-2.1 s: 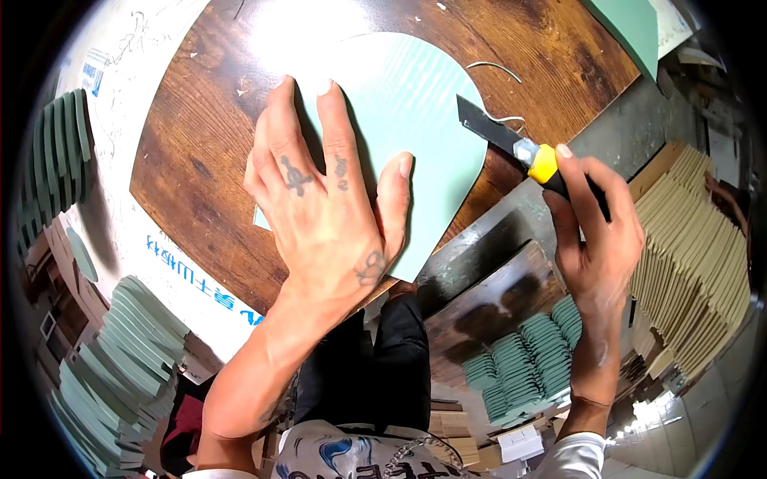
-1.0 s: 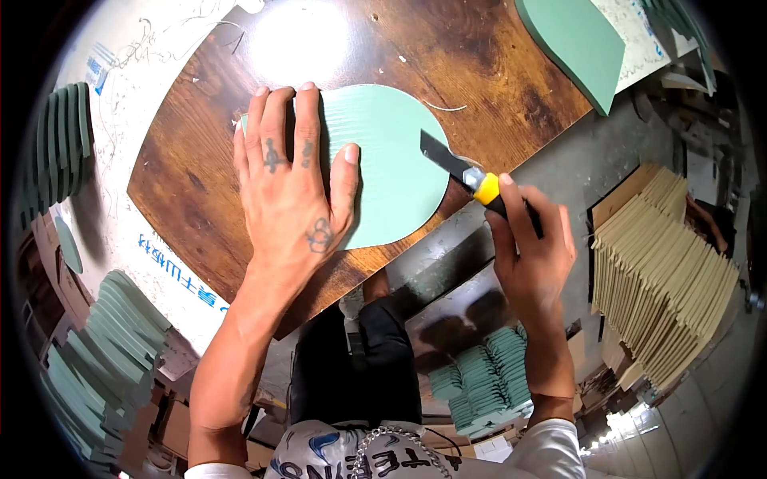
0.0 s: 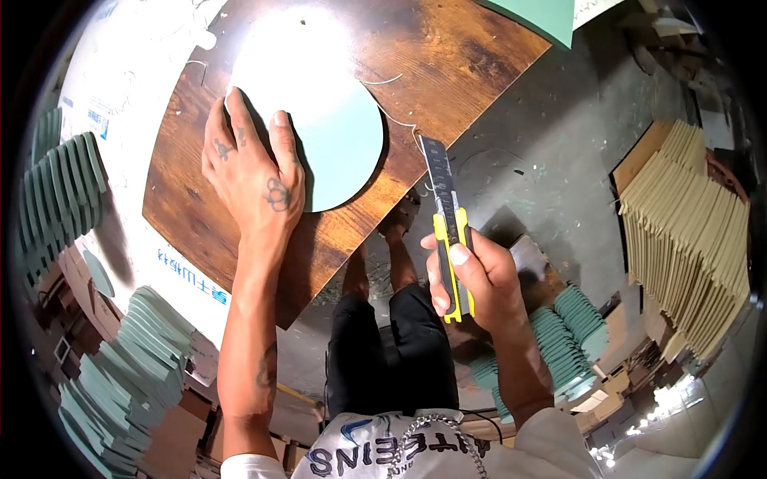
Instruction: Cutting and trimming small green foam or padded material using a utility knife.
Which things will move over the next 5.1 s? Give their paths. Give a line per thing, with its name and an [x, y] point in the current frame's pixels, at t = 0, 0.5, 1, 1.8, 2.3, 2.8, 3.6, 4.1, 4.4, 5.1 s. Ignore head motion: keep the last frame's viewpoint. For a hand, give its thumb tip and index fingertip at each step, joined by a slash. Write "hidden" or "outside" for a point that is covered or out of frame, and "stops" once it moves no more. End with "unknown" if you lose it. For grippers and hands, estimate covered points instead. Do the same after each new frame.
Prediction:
green arch-shaped panel: [312, 120] [314, 133] [324, 140] [327, 120] [332, 124] [324, 122] [354, 163] [367, 186] stops
yellow and black utility knife: [449, 230] [424, 200] [452, 154] [456, 150] [436, 104] [391, 35] [489, 253] [479, 257] [479, 187] [475, 242]
left hand: [283, 113]/[236, 87] [295, 123]/[253, 92] [314, 104]/[264, 76] [320, 94]/[279, 48] [307, 94]/[262, 59] [308, 92]/[277, 53] [325, 140]/[270, 97] [374, 168]/[375, 114] [370, 168]/[369, 113] [375, 164]/[363, 113]
right hand: [452, 249]/[425, 248] [443, 244]/[445, 188] [461, 188]/[465, 150] [473, 182]/[468, 143] [457, 131]/[446, 92] [418, 51]/[400, 19] [502, 246]/[483, 239] [503, 236]/[466, 202] [451, 178]/[451, 148] [447, 225]/[428, 210]

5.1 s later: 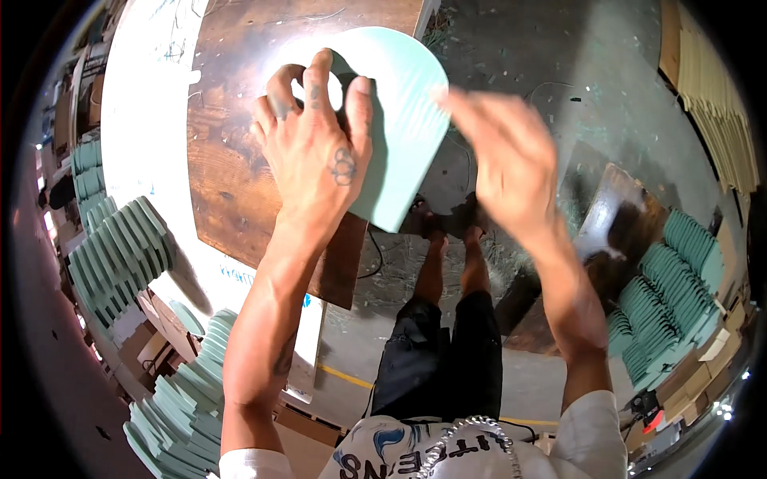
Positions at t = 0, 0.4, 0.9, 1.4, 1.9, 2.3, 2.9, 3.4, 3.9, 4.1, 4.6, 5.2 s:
green arch-shaped panel: [372, 120] [385, 132] [390, 134] [392, 128] [393, 129] [392, 128] [358, 148] [353, 164] stops
yellow and black utility knife: [513, 128] [528, 166] [472, 258] [542, 88] [555, 173] [508, 137] [461, 165] [470, 95] [463, 148] [443, 253] [388, 263] [439, 193]
left hand: [363, 93]/[328, 58] [361, 99]/[329, 55] [369, 101]/[335, 55] [361, 94]/[325, 56] [366, 91]/[335, 50] [361, 91]/[329, 51] [344, 150]/[293, 120] [335, 111]/[338, 74] [331, 111]/[335, 76] [334, 111]/[338, 75] [333, 114]/[333, 72] [330, 105]/[328, 76]
right hand: [474, 123]/[427, 103] [465, 160]/[416, 149] [414, 281]/[380, 272] [475, 88]/[435, 55] [475, 143]/[455, 127] [481, 115]/[467, 91] [458, 150]/[461, 124] [420, 95]/[377, 88] [430, 142]/[393, 123] [414, 246]/[387, 231] [366, 264]/[346, 250] [431, 198]/[423, 182]

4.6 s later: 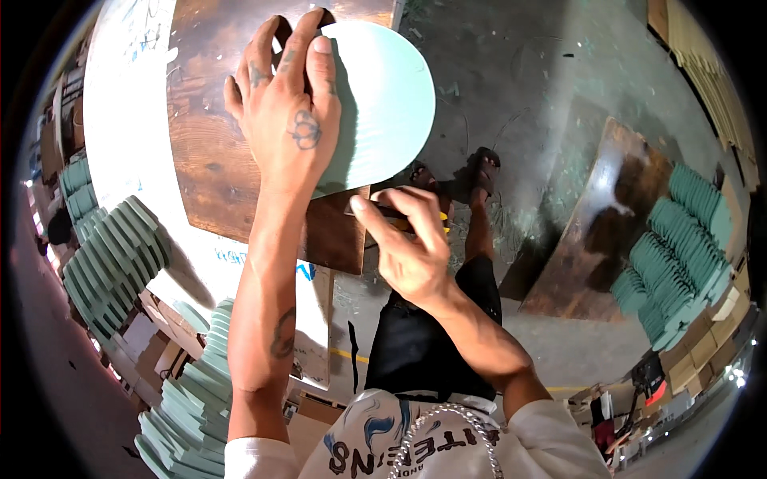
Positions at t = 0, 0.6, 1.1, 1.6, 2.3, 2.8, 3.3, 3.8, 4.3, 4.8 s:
green arch-shaped panel: [354, 105] [353, 104] [354, 106] [341, 120] [368, 130] stops
yellow and black utility knife: [401, 216] [452, 125] [450, 99] [455, 120] [473, 63] [471, 73] [432, 172] [401, 250] [439, 220] [471, 87]
left hand: [324, 53]/[321, 15] [320, 43]/[315, 17] [321, 46]/[310, 21] [302, 98]/[227, 105] [374, 80]/[362, 42] [372, 76]/[365, 37] [365, 68]/[357, 35] [376, 68]/[358, 32] stops
right hand: [375, 221]/[352, 202] [443, 133]/[434, 111] [443, 104]/[425, 86] [447, 86]/[438, 59] [439, 45]/[422, 19] [441, 53]/[420, 20] [453, 61]/[408, 39] [380, 247]/[356, 231] [412, 217]/[385, 218] [440, 84]/[422, 55]

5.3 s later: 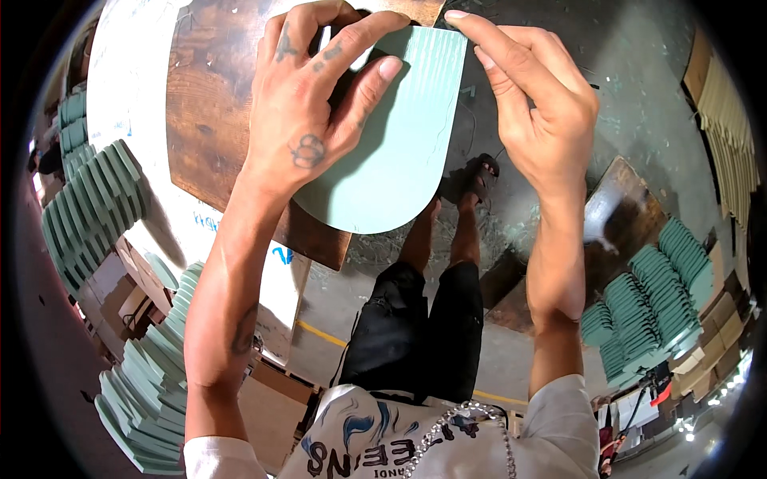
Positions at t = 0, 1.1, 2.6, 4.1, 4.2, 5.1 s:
green arch-shaped panel: [381, 126] [382, 123] [377, 125] [165, 124] [203, 109] [352, 35]
yellow and black utility knife: [521, 90] [486, 210] [463, 252] [479, 411] [493, 405] [445, 122]
left hand: [394, 69]/[399, 22] [392, 53]/[403, 14] [395, 60]/[407, 28] [183, 195]/[135, 153] [249, 136]/[216, 90] [281, 8]/[235, 21]
right hand: [490, 52]/[470, 19] [436, 192]/[412, 173] [436, 234]/[413, 192] [497, 372]/[469, 347] [500, 384]/[481, 353] [477, 170]/[475, 117]

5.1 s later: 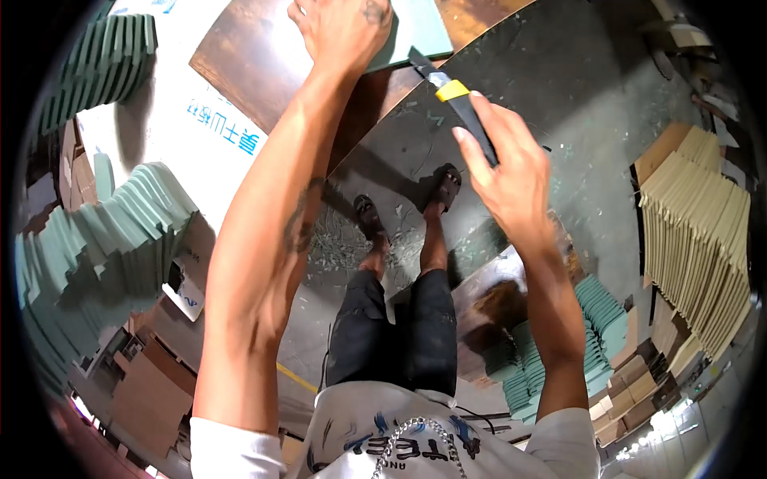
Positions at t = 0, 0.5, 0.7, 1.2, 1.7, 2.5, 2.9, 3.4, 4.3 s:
green arch-shaped panel: [401, 24] [400, 33] [393, 35] [393, 37] [393, 38] [390, 16] [363, 27] [361, 22] [335, 14]
yellow and black utility knife: [453, 92] [470, 93] [476, 91] [484, 91] [480, 73] outside [461, 28] [467, 11] [465, 5]
left hand: outside outside outside outside outside outside [357, 1]/outside [348, 10]/outside outside
right hand: [462, 130]/[474, 96] [478, 126]/[493, 98] [480, 124]/[495, 95] [493, 126]/[502, 91] [496, 105]/[498, 70] outside [479, 55]/[480, 23] [489, 33]/outside [486, 22]/outside

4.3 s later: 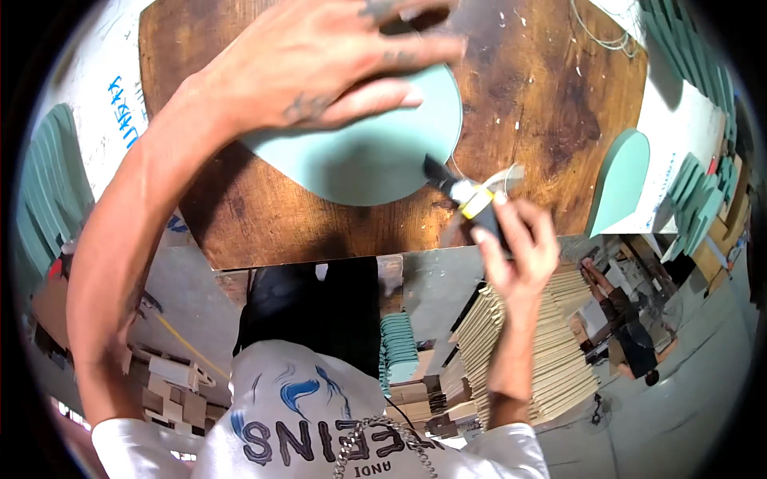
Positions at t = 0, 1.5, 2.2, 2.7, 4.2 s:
green arch-shaped panel: [360, 120] [379, 70] [366, 74] [412, 77] [466, 229]
yellow and black utility knife: [476, 201] [513, 107] outside [579, 171] [446, 296]
left hand: [395, 80]/[444, 26] [359, 67]/[339, 0] [377, 84]/[345, 61] [413, 64]/outside [495, 219]/[539, 212]
right hand: [470, 230]/[496, 194] [511, 139]/[536, 92] outside [582, 191]/[562, 151] [435, 270]/[453, 270]

